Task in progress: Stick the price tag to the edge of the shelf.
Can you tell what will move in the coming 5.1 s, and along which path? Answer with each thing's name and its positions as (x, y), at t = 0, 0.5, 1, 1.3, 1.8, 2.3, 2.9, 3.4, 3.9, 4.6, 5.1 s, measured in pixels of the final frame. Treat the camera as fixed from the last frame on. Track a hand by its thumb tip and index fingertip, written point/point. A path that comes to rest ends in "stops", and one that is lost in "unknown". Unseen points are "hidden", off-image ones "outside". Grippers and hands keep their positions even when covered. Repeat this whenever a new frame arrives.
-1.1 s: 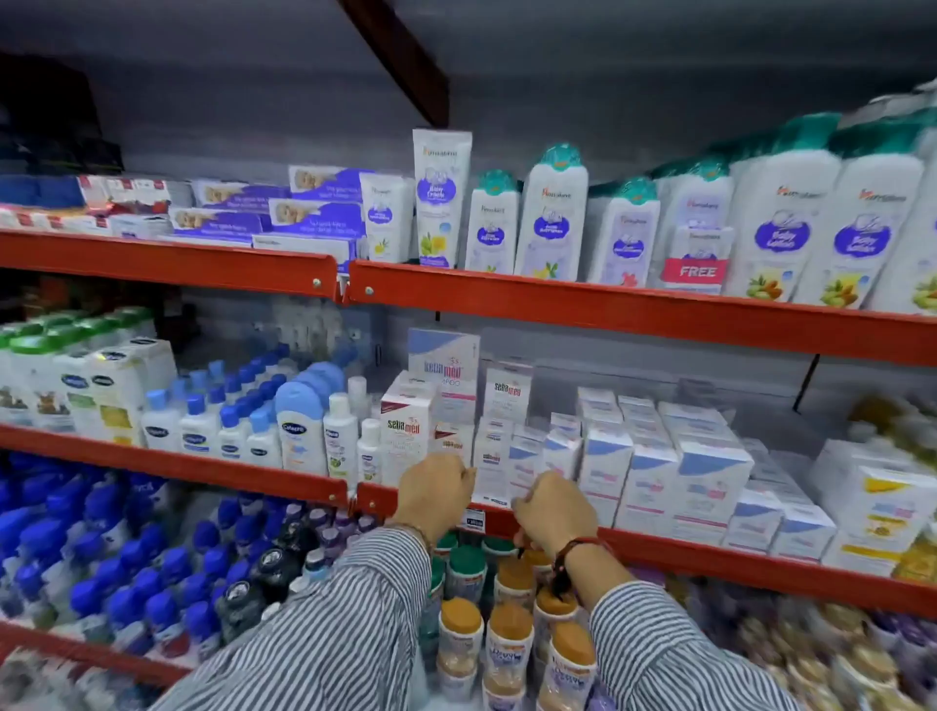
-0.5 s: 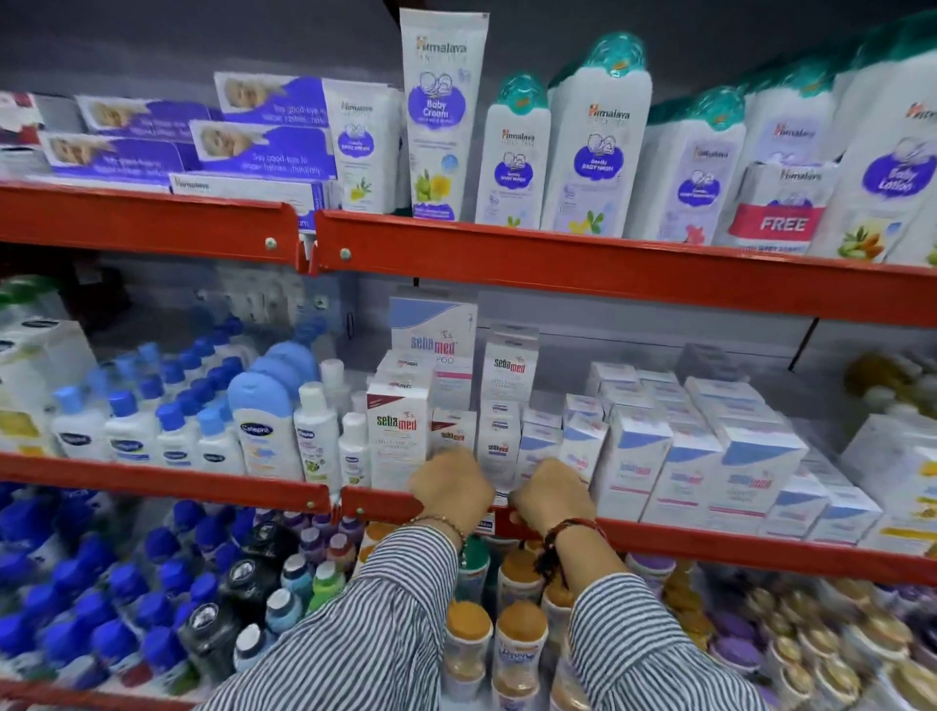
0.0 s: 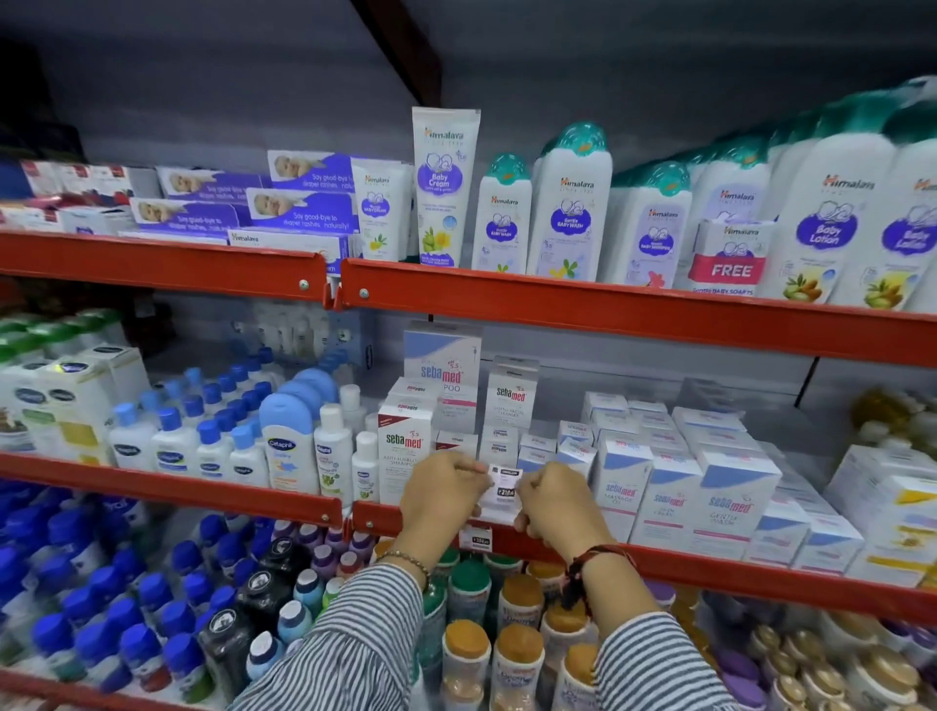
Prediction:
white price tag: (502, 487) (544, 330) (548, 301) (550, 301) (546, 301) (538, 298) stops
left hand: (493, 470)/(490, 467) (529, 320)/(525, 313) (535, 286)/(529, 282) (524, 303)/(522, 277) (524, 302)/(521, 283) (588, 347)/(597, 387) outside outside outside outside outside
right hand: (529, 475)/(521, 498) (566, 329)/(563, 350) (569, 288)/(582, 304) (566, 301)/(570, 293) (571, 310)/(566, 300) (636, 381)/(635, 392) outside outside outside outside outside

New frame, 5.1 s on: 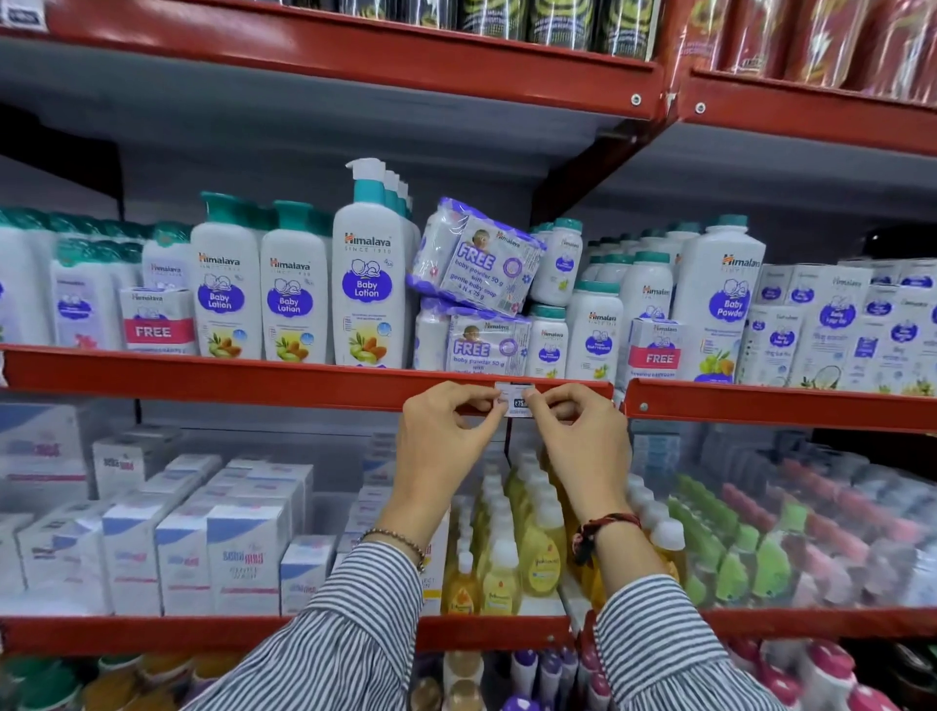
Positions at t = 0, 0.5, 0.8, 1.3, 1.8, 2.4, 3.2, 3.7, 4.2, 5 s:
white price tag: hidden hidden hidden outside outside outside outside (403, 669) (379, 641) (351, 637)
left hand: (503, 402)/(499, 391) (503, 400)/(499, 390) (498, 402)/(499, 394) (455, 510)/(446, 526) outside outside outside (388, 676)/(383, 680) (367, 644)/(360, 653) (338, 633)/(332, 642)
right hand: (532, 382)/(539, 405) (531, 398)/(552, 405) (533, 406)/(557, 414) (478, 529)/(488, 541) outside outside outside (422, 669)/(414, 690) (399, 636)/(393, 655) (360, 640)/(371, 646)

